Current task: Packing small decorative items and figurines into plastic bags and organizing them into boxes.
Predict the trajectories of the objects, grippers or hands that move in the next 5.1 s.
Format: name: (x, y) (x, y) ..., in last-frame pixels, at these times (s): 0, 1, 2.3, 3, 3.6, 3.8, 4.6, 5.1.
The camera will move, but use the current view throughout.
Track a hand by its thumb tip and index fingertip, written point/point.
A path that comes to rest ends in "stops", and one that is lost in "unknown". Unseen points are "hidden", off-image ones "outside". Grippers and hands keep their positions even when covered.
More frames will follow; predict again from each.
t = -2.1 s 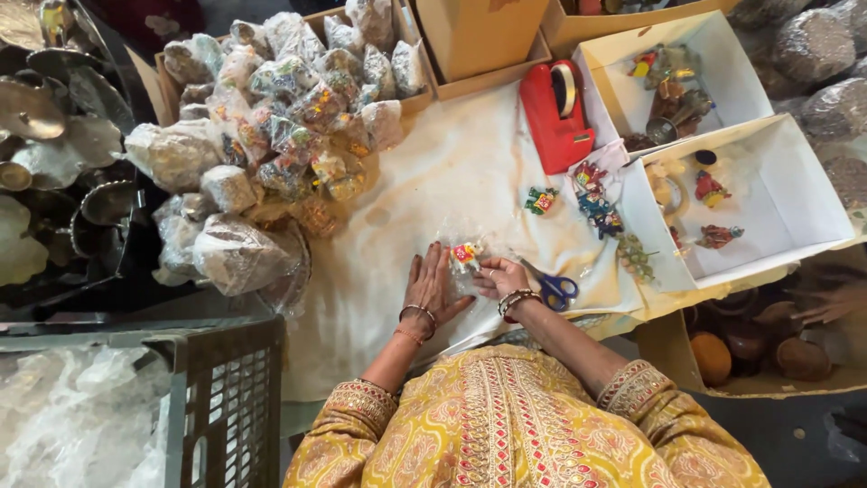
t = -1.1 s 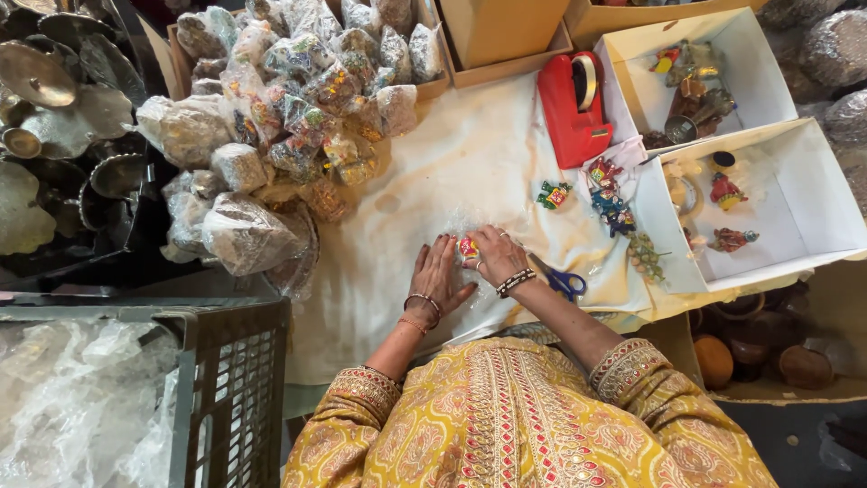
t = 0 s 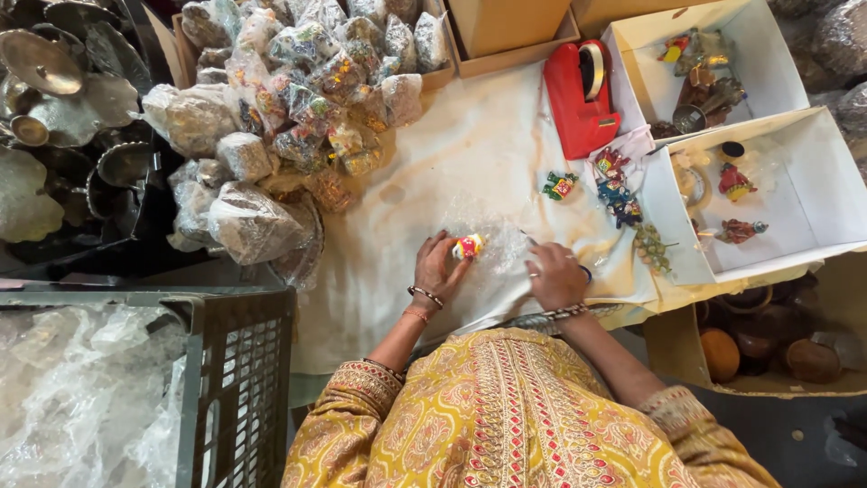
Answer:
blue-handled scissors: (555, 260) (570, 267) (496, 266) (494, 262) (521, 259) (557, 251) (569, 261) (569, 261)
right hand: (526, 264)/(534, 249) (568, 292)/(576, 273) (502, 294)/(509, 269) (498, 292)/(507, 263) (522, 282)/(534, 257) (550, 277)/(571, 257) (487, 265)/(478, 241) (483, 264)/(484, 239)

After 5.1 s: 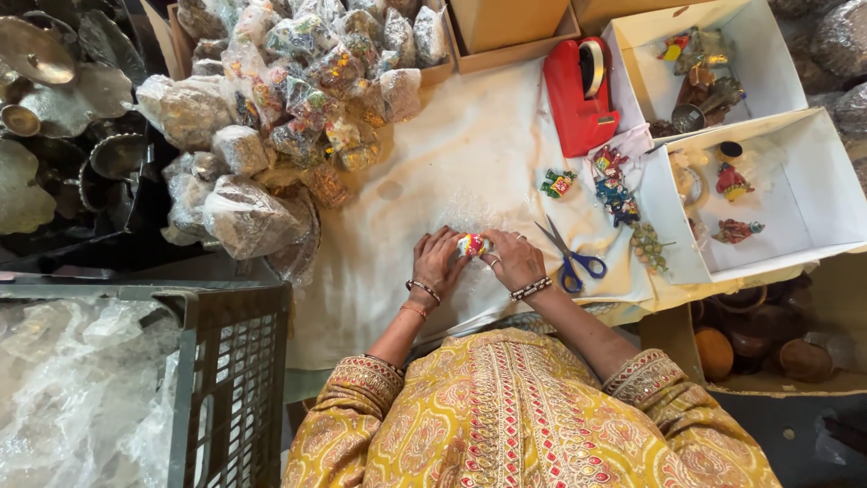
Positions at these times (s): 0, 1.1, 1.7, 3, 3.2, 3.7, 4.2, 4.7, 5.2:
clear bubble wrap sheet: (475, 237) (467, 243) (460, 240) (457, 232) (459, 229) (468, 236) (472, 238) (483, 238) (484, 237)
left hand: (468, 257)/(462, 233) (476, 295)/(466, 263) (460, 288)/(463, 279) (449, 214)/(436, 190) (460, 214)/(429, 175) (471, 238)/(472, 233) (473, 257)/(475, 254) (476, 270)/(480, 255) (472, 266)/(479, 247)
right hand: (482, 259)/(483, 234) (492, 248)/(475, 232) (484, 247)/(471, 228) (467, 242)/(478, 234) (467, 242)/(478, 234) (479, 238)/(483, 230) (484, 247)/(489, 239) (506, 237)/(525, 228) (506, 238)/(520, 229)

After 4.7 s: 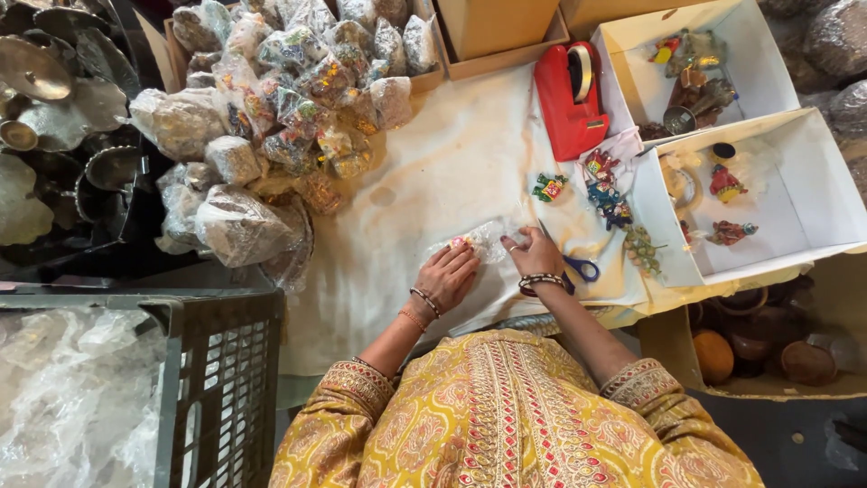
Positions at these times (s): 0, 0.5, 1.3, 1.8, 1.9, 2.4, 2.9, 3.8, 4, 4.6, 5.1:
clear bubble wrap sheet: (480, 243) (481, 241) (468, 236) (472, 240) (466, 241) (446, 252) (452, 239) stops
left hand: (472, 274)/(477, 259) (469, 270)/(475, 251) (465, 261)/(463, 241) (464, 265)/(464, 247) (462, 264)/(462, 249) (424, 256)/(413, 259) (459, 243)/(455, 244) (456, 264)/(464, 253) (452, 267)/(454, 255) (457, 257)/(436, 226) (454, 250)/(452, 248)
right hand: (503, 241)/(522, 232) (503, 242)/(517, 233) (473, 258)/(464, 246) (486, 242)/(478, 227) (480, 247)/(468, 228) (466, 254)/(465, 243) (466, 255)/(469, 249) (467, 251)/(455, 233) (463, 248)/(460, 242) stops

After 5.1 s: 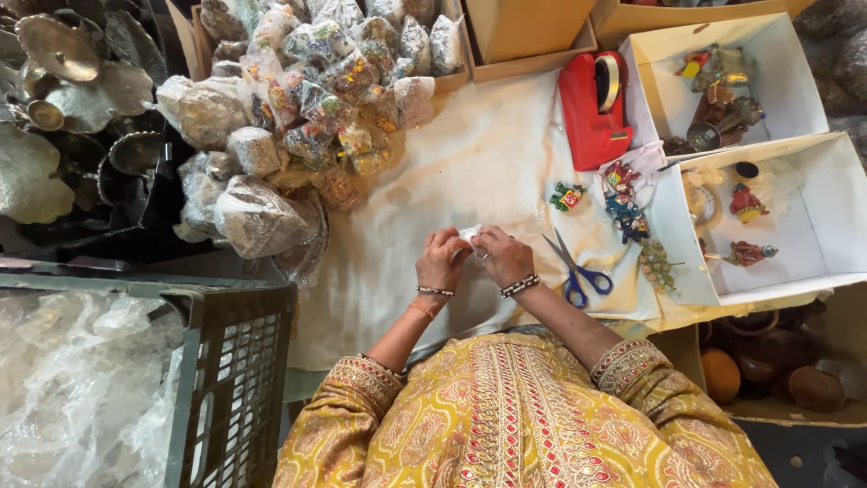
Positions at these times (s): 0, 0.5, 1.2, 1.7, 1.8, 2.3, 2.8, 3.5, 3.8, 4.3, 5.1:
left hand: (467, 248)/(465, 247) (475, 243)/(478, 239) (473, 241)/(476, 240) (471, 246)/(475, 237) (471, 244)/(474, 240) (472, 241)/(477, 239) (472, 253)/(478, 244) (479, 263)/(488, 249) (478, 264)/(487, 254) (475, 260)/(460, 225) (486, 258)/(485, 250)
right hand: (479, 248)/(474, 241) (491, 248)/(478, 235) (494, 240)/(502, 207) (485, 248)/(480, 239) (492, 251)/(487, 240) (481, 252)/(485, 249) (481, 249)/(476, 230) (495, 259)/(489, 236) stops

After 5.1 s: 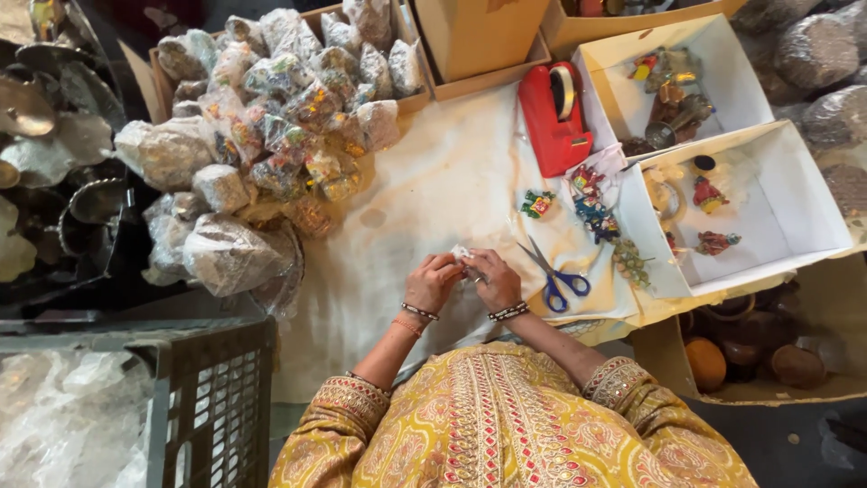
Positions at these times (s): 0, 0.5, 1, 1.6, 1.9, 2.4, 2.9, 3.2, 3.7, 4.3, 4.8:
right hand: (470, 270)/(464, 258) (477, 268)/(470, 259) (512, 241)/(509, 236) (582, 127)/(583, 122) (575, 130)/(580, 132) (567, 133)/(574, 135) (578, 144)/(579, 145) (581, 162)/(583, 163) (579, 161)/(584, 165) (585, 175)/(592, 179) (479, 256)/(479, 260)

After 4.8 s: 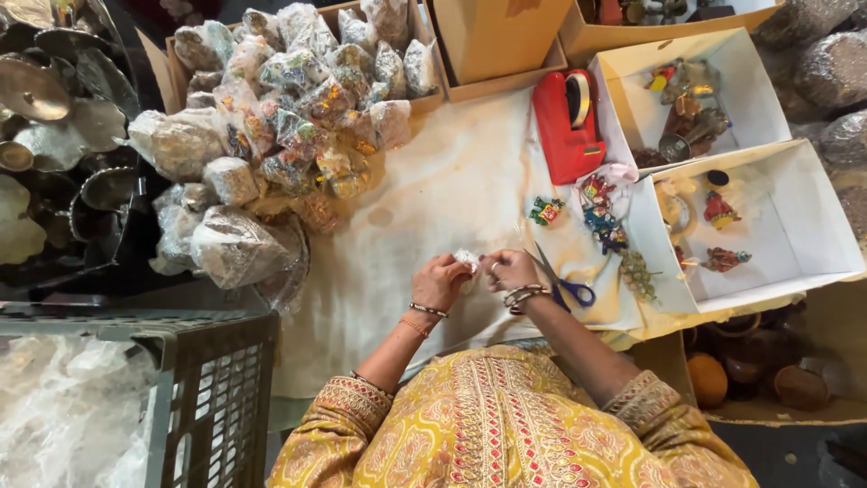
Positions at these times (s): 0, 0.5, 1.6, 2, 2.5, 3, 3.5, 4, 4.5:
small red, yellow and white figurine: (466, 263) (467, 262) (465, 261) (464, 262) (468, 265) (467, 264) (432, 250) (400, 242) (344, 199)
clear bubble wrap sheet: (466, 260) (467, 260) (465, 259) (464, 259) (468, 261) (467, 260) (432, 250) (402, 241) (344, 199)
left hand: (470, 274)/(468, 272) (466, 275)/(458, 274) (464, 274)/(464, 266) (465, 275)/(464, 267) (478, 294)/(469, 265) (471, 285)/(465, 257) (413, 245)/(429, 247) (380, 236)/(394, 240) (328, 206)/(334, 205)
right hand: (483, 259)/(484, 263) (470, 267)/(472, 276) (467, 267)/(476, 284) (470, 271)/(476, 279) (473, 273)/(479, 282) (477, 274)/(477, 281) (481, 270)/(480, 278) (482, 275)/(483, 282) (484, 278)/(485, 284)

